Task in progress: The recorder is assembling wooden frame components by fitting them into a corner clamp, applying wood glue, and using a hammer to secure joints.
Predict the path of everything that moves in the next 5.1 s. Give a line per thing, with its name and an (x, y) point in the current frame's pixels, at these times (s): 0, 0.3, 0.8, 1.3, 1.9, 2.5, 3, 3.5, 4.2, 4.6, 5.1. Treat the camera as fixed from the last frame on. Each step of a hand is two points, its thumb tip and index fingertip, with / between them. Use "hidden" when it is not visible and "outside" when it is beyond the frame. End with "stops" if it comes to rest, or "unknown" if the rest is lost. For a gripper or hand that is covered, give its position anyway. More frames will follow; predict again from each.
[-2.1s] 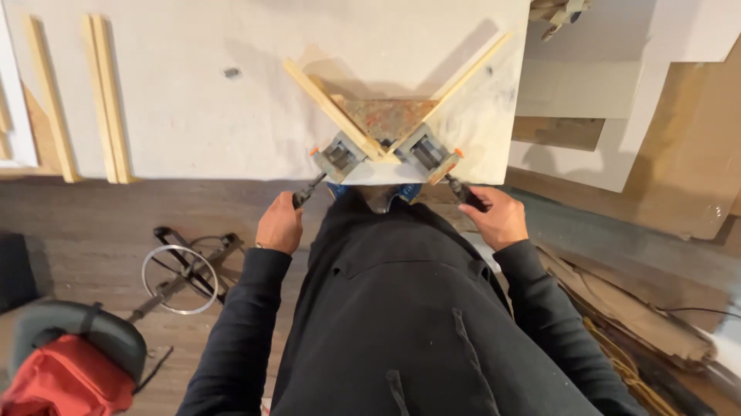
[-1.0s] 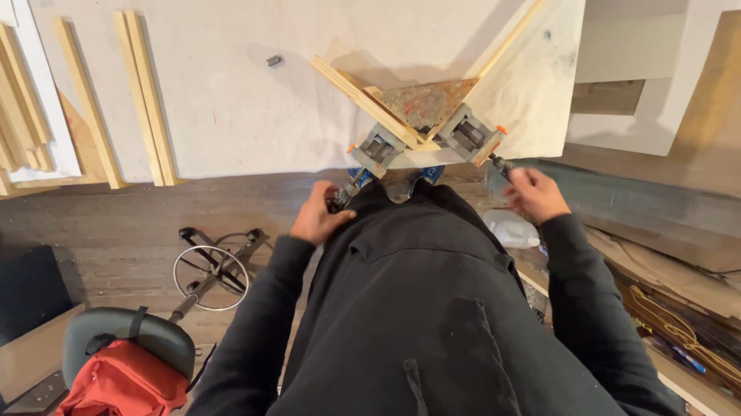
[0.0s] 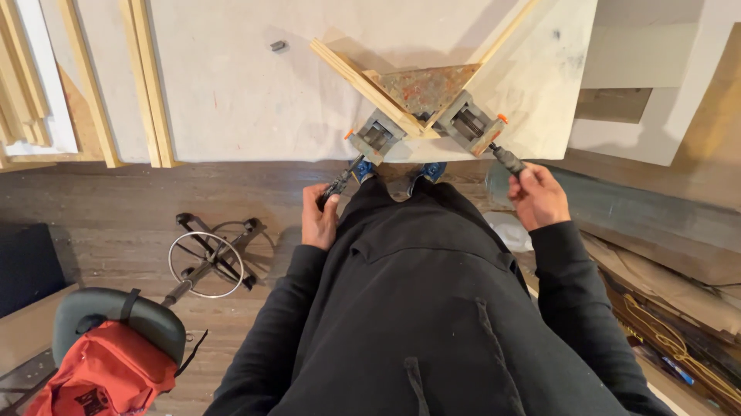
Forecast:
gray metal corner clamp: (425, 126) (424, 125) (420, 121) (419, 119) (425, 110) (396, 114) stops
paint-stained triangular wood block: (423, 89) (423, 89) (423, 89) (423, 89) (412, 47) (399, 23) stops
L-shaped wooden frame piece: (425, 127) (425, 127) (425, 127) (425, 127) (425, 127) (418, 127) (414, 79) (423, 92) (472, 143) (430, 145) (317, 187)
left hand: (334, 195)/(327, 191) (314, 183)/(330, 204) (402, 138)/(360, 105) (396, 140)/(365, 112) (399, 145)/(361, 107) (394, 115)/(385, 74) (395, 130)/(402, 108) (402, 143)/(411, 127) (433, 186)/(441, 165) (398, 195)/(403, 178) (270, 207)/(257, 194)
right hand: (529, 171)/(524, 169) (520, 175)/(526, 164) (440, 134)/(473, 88) (438, 130)/(467, 86) (438, 90)/(441, 24) (477, 62)/(471, 60) (504, 111)/(494, 105) (501, 123)/(491, 113) (462, 135)/(453, 134) (447, 173)/(439, 145) (291, 204)/(261, 182)

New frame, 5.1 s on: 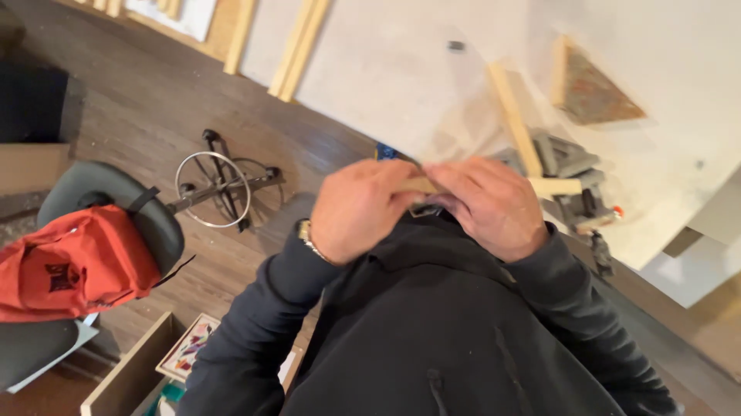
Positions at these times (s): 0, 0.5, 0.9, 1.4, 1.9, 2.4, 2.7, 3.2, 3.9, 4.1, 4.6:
gray metal corner clamp: (562, 179) (562, 179) (562, 179) (562, 179) (562, 179) (562, 179) (562, 179) (562, 179) (564, 180) (589, 179) (598, 180)
L-shaped wooden frame piece: (426, 185) (198, 10) outside outside stops
mitered wooden strip: (514, 121) (514, 121) (514, 121) (514, 121) (514, 121) (514, 121) (514, 121) (514, 121) (529, 135) (533, 128) (526, 125)
short wooden strip: hidden outside outside outside outside outside outside outside (508, 41) (541, 94) (553, 135)
long grooved wooden strip: hidden hidden hidden hidden outside outside outside outside (425, 35) (444, 67) (446, 98)
short thin wooden strip: hidden hidden hidden hidden hidden hidden hidden hidden (420, 55) (438, 85) (443, 112)
left hand: (416, 192)/(409, 173) (183, 40)/(179, 40) (239, 41)/(214, 18) outside outside outside outside outside (401, 105)/(388, 88) (415, 129)/(402, 114) (427, 155)/(413, 141)
right hand: (435, 200)/(429, 168) (373, 154)/(379, 135) (366, 154)/(374, 137) (397, 165)/(405, 150) (430, 191)/(440, 182) (429, 189)/(439, 180) (432, 193)/(442, 183) (482, 200)/(496, 187) (568, 211)/(622, 174) (607, 215)/(655, 172) (579, 233)/(598, 212)

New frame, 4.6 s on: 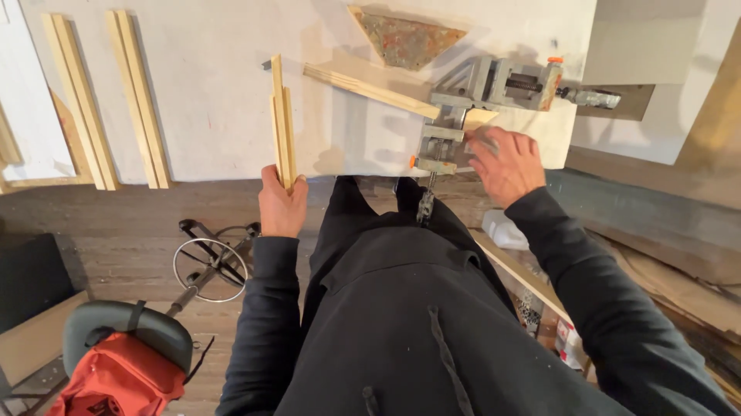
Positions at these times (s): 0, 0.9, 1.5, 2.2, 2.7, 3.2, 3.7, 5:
short wooden strip: (280, 139) (271, 85) (201, 72) (174, 104) (224, 133) (28, 141) (23, 135) (34, 166)
long grooved wooden strip: (281, 121) (293, 57) (252, 91) stops
long wooden strip: hidden hidden hidden (289, 81) (289, 81) (272, 87) (274, 91) (238, 139)
short thin wooden strip: (289, 133) (300, 130) (307, 128) (282, 122) (241, 101) stops
left hand: (301, 175)/(284, 171) (299, 117)/(288, 122) (261, 117)/(259, 117) (233, 126)/(238, 117) (252, 164)/(247, 151) (113, 127)/(112, 113) (152, 96)/(168, 83) (204, 158)/(209, 153)
right hand: (474, 160)/(474, 134) (436, 162)/(435, 150) (356, 173)/(360, 163) (304, 154)/(326, 145) (292, 135)/(292, 128) (263, 164)/(276, 158) (255, 156)/(270, 161) (220, 155)/(228, 145)

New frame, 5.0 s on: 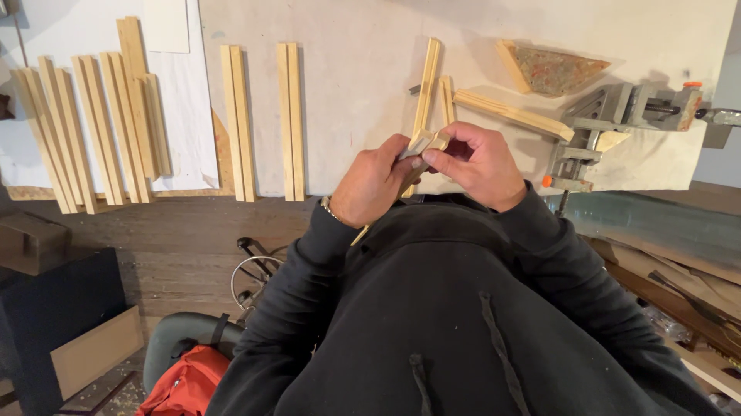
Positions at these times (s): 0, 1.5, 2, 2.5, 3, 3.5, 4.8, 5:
short wooden strip: (415, 148) (417, 152) (420, 156) (425, 160) (426, 164) (419, 156) (406, 142) (400, 136)
long wooden strip: (438, 143) (440, 146) (440, 148) (425, 167) (411, 186) (398, 204) (420, 151) (414, 144)
left hand: (416, 158)/(413, 155) (419, 169)/(410, 172) (420, 173)/(416, 179) (424, 176)/(417, 186) (426, 179)/(421, 188) (420, 170)/(408, 173) (410, 159)/(394, 163) (406, 158)/(387, 156)
right hand: (428, 156)/(428, 148) (428, 154)/(429, 148) (432, 156)/(427, 141) (442, 147)/(434, 147) (443, 143)/(432, 152) (436, 152)/(436, 148) (422, 139)/(428, 137) (413, 132)/(419, 132)

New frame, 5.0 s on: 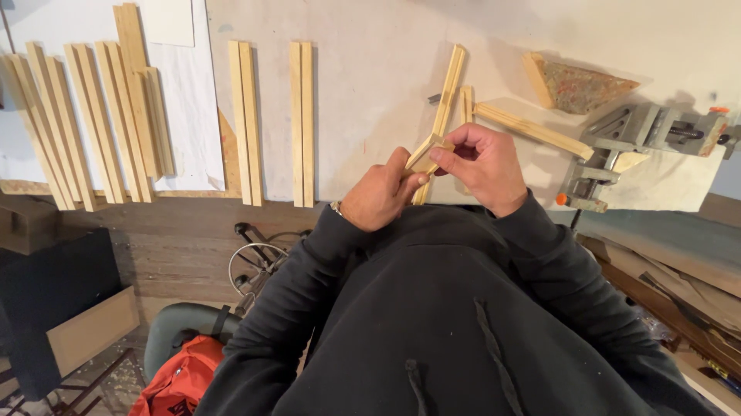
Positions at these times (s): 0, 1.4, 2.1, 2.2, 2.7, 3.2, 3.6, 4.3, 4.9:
short wooden strip: (420, 153) (390, 150) (454, 190) (459, 195) (463, 202) stops
long wooden strip: (434, 162) (400, 152) (462, 196) (467, 200) (471, 208) stops
white glue bottle: hidden outside (676, 141) (669, 151) (654, 183) (654, 182) (659, 185) (653, 174) (652, 194)
left hand: (426, 177)/(405, 172) (401, 180)/(372, 157) (457, 228)/(436, 194) (460, 233)/(440, 198) (463, 240)/(444, 206) stops
right hand: (435, 151)/(440, 150) outside (642, 178)/(668, 116) (641, 181)/(674, 122) (616, 213)/(639, 152) (603, 208)/(636, 152) (600, 213)/(637, 151) (667, 177)/(645, 132) (615, 217)/(635, 160)

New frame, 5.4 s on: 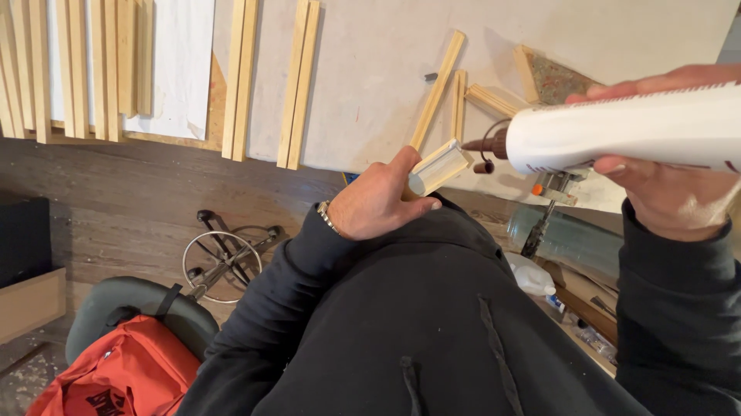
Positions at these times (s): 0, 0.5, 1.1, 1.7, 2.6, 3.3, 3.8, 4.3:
short wooden strip: (440, 168) (437, 166) (434, 163) (432, 160) (426, 154) (410, 147) (317, 155) (280, 177)
long wooden strip: (447, 174) (444, 173) (441, 170) (438, 167) (433, 161) (418, 153) (326, 159) (289, 180)
white glue bottle: (621, 129) (624, 131) (627, 139) (630, 141) (626, 138) (636, 96) outside hidden
left hand: (433, 206)/(419, 172) (433, 205)/(417, 169) (431, 201)/(414, 168) (428, 198)/(412, 166) (424, 191)/(406, 160) (410, 182)/(386, 157) (336, 180)/(309, 165) (303, 195)/(285, 182)
right hand: (585, 154)/(611, 94) (584, 157)/(612, 95) (591, 164)/(621, 100) (586, 164)/(619, 103) (600, 173)/(635, 103) (695, 82)/(642, 77) outside outside

